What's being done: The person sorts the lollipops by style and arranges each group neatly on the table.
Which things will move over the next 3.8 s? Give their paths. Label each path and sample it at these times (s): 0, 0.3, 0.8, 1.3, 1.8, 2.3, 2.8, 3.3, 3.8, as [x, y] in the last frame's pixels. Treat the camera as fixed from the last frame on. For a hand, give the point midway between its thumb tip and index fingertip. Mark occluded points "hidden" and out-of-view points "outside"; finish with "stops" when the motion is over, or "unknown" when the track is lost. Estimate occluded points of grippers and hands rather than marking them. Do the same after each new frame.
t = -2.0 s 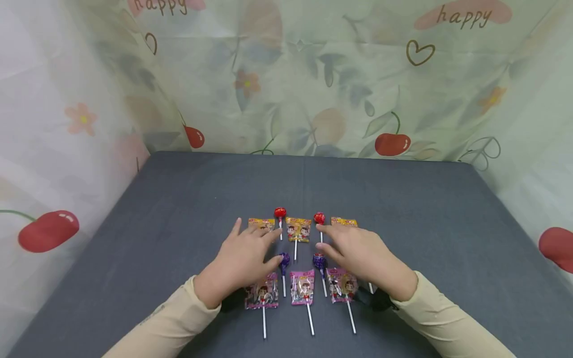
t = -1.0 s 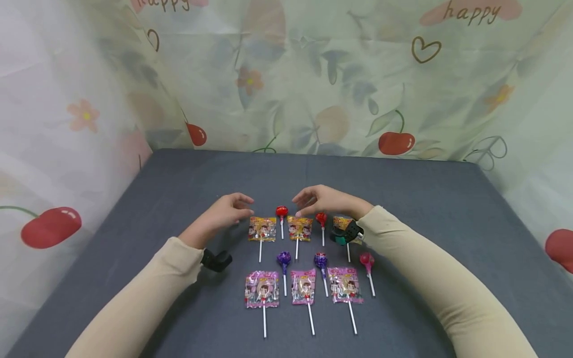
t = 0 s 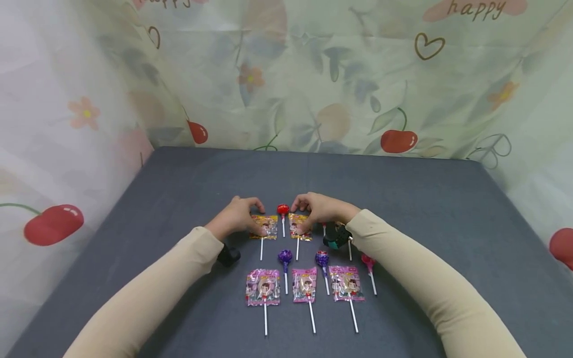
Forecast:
flat lollipop in orange wrapper: [264, 228] [264, 227] [264, 229] [264, 221] [257, 188] [262, 180] [266, 185] stops
left hand: [266, 222] [265, 224] [264, 229] [266, 216] [258, 184] [259, 177] [261, 181] stops

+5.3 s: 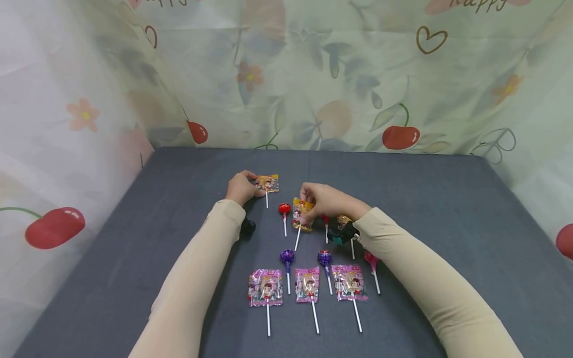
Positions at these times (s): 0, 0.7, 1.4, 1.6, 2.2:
flat lollipop in orange wrapper: [303, 215] [304, 163] [290, 173] [290, 179] [286, 184]
right hand: [302, 210] [299, 159] [292, 165] [292, 172] [292, 178]

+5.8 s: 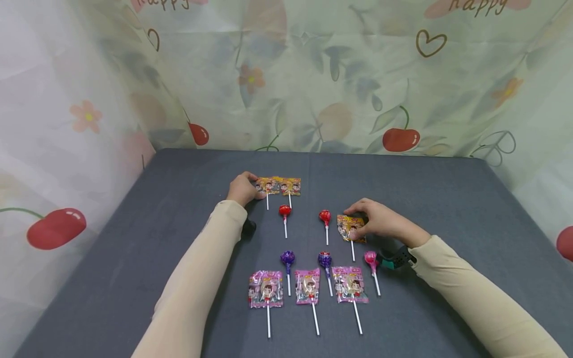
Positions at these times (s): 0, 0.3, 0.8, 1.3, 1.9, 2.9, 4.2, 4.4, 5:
flat lollipop in orange wrapper: [351, 229] [351, 229] [353, 226] [354, 218] [350, 199] [312, 165] [311, 187] stops
right hand: [344, 223] [345, 225] [346, 221] [346, 211] [343, 194] [313, 158] [316, 182] stops

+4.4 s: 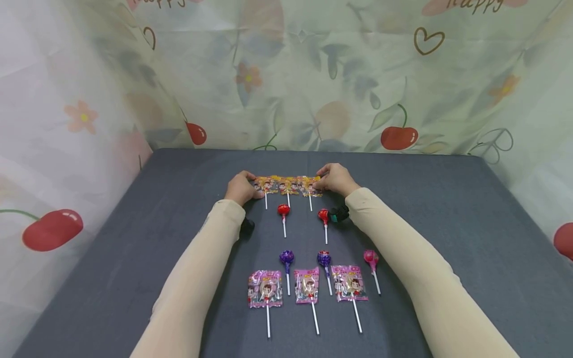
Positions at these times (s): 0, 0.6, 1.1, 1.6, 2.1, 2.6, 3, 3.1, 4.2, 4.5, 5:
flat lollipop in pink wrapper: [349, 283] [349, 283] [349, 283] [349, 283] [349, 283] [349, 283] [349, 284] [349, 284] [349, 271] [351, 248] [354, 184]
right hand: [314, 181] [315, 182] [319, 164] [326, 176] [336, 233] [336, 273] [336, 277] [336, 278] [336, 260] [343, 237] [350, 173]

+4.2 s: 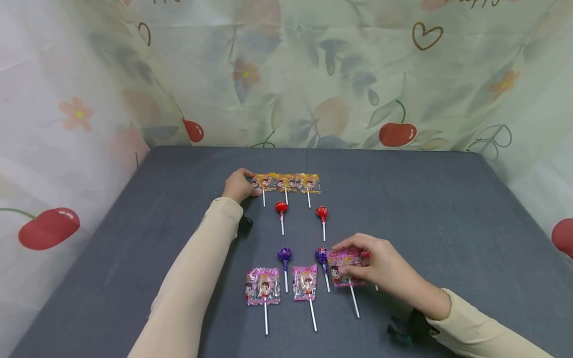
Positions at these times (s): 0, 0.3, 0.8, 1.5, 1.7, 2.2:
flat lollipop in pink wrapper: [346, 268] [349, 245] [352, 181] [336, 164] [336, 167] [332, 180]
right hand: [334, 258] [341, 235] [347, 170] [336, 159] [335, 162] [333, 175]

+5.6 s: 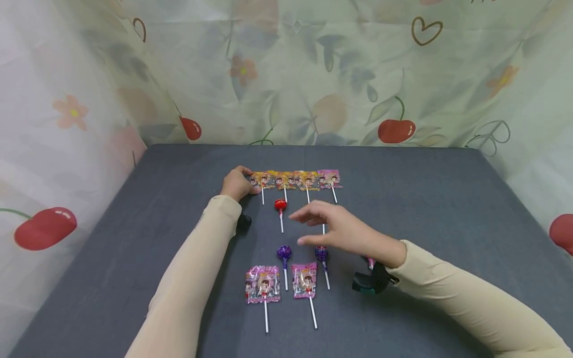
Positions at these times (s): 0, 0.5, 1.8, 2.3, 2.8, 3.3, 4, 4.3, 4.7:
flat lollipop in pink wrapper: [304, 280] [305, 281] [304, 284] [305, 284] [304, 284] [308, 252] [343, 171] [352, 153] [350, 162]

